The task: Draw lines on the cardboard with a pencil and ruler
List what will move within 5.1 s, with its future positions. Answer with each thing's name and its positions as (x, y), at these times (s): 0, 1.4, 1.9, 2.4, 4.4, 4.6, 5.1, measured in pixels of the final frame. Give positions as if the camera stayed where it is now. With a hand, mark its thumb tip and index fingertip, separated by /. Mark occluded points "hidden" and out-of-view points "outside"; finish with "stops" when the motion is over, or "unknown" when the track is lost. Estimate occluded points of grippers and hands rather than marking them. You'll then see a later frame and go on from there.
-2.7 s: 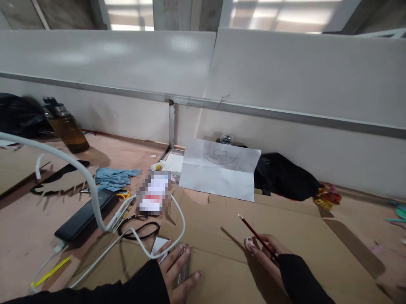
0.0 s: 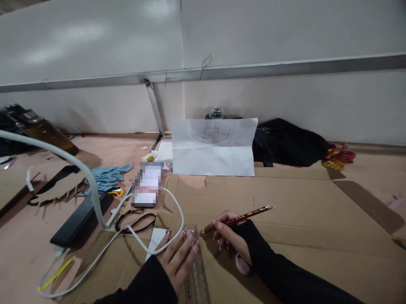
red pencil: (238, 220) (239, 233) (245, 254) (274, 237) (269, 257) (267, 253) (268, 251)
clear plastic ruler: (195, 269) (199, 267) (198, 268) (192, 277) (211, 277) (233, 274) (248, 255)
pink oval eraser: (242, 264) (242, 264) (242, 264) (242, 264) (288, 284) (287, 282) (286, 279)
left hand: (187, 261)/(197, 245) (189, 265)/(199, 249) (192, 267)/(199, 249) (187, 275)/(196, 257) (225, 292)/(216, 268) (246, 290)/(242, 273) (256, 275)/(264, 266)
right hand: (214, 218)/(217, 227) (211, 230)/(208, 236) (208, 242)/(205, 244) (232, 230)/(232, 250) (289, 291)/(277, 279) (287, 289)/(276, 275) (286, 281)/(275, 272)

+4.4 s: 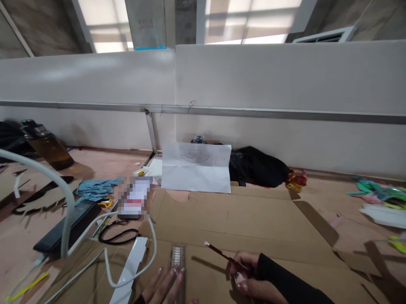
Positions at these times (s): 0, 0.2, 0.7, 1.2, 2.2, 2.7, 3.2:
red pencil: (227, 258) (227, 254) (228, 253) (229, 247) (242, 224) (232, 225) (207, 250)
clear plastic ruler: (178, 272) (195, 269) (208, 255) (205, 249) (201, 249) (199, 248) (199, 263)
left hand: (193, 298)/(187, 274) (211, 294)/(208, 276) (219, 278)/(225, 268) (209, 273)/(216, 262) (206, 269)/(213, 262) (206, 266)/(209, 265) (199, 279)/(200, 274)
right hand: (236, 281)/(233, 278) (235, 279)/(233, 275) (234, 272)/(233, 272) (232, 260)/(238, 264) (232, 222)/(233, 239) (222, 224)/(219, 240) (213, 253)/(207, 226)

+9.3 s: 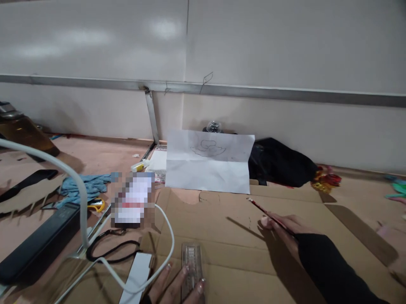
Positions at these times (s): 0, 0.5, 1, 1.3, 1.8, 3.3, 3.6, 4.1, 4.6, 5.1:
red pencil: (271, 218) (289, 242) (275, 248) (271, 247) (274, 246) (267, 246) (267, 246) (264, 245) (267, 245) (270, 243)
left hand: outside/(201, 285) (209, 289)/(222, 281) (208, 289)/(220, 281) (200, 286)/(220, 281) (201, 284)/(219, 281) (200, 286)/(219, 281) (200, 288)/(219, 281) (200, 288)/(220, 282) (201, 282)/(221, 281) (200, 285)/(219, 282)
right hand: (272, 222)/(266, 219) (252, 224)/(240, 234) (237, 229)/(232, 234) (234, 232)/(231, 241) (236, 229)/(234, 237) (231, 230)/(227, 236) (231, 230)/(227, 235) (229, 231)/(225, 236) (232, 229)/(229, 236) (235, 227)/(232, 235)

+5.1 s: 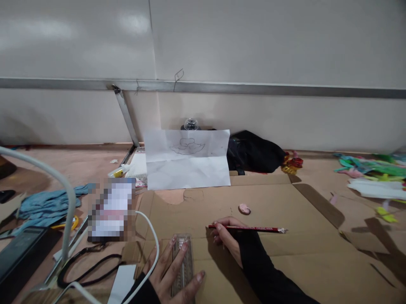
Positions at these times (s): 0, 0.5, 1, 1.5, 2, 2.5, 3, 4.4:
red pencil: (247, 228) (248, 225) (246, 225) (252, 225) (277, 218) (269, 233) (252, 228) (231, 238)
left hand: (188, 282)/(204, 275) outside/(206, 274) outside/(205, 275) (190, 282)/(206, 275) (189, 280)/(206, 277) (198, 279)/(207, 276) (194, 282)/(206, 277) (166, 259)/(184, 248)
right hand: (216, 219)/(215, 227) (216, 218)/(215, 226) (215, 219)/(215, 227) (220, 218)/(222, 227) (239, 206)/(241, 216) (242, 204)/(229, 197) (220, 217)/(214, 229) (201, 230)/(196, 231)

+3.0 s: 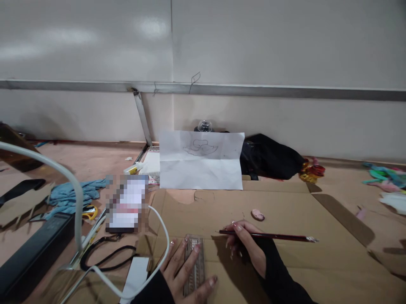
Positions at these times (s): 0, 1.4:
red pencil: (268, 236) (245, 243)
left hand: (204, 283)/(217, 280) (177, 257)/(195, 248)
right hand: (234, 221)/(226, 232) (214, 232)/(207, 233)

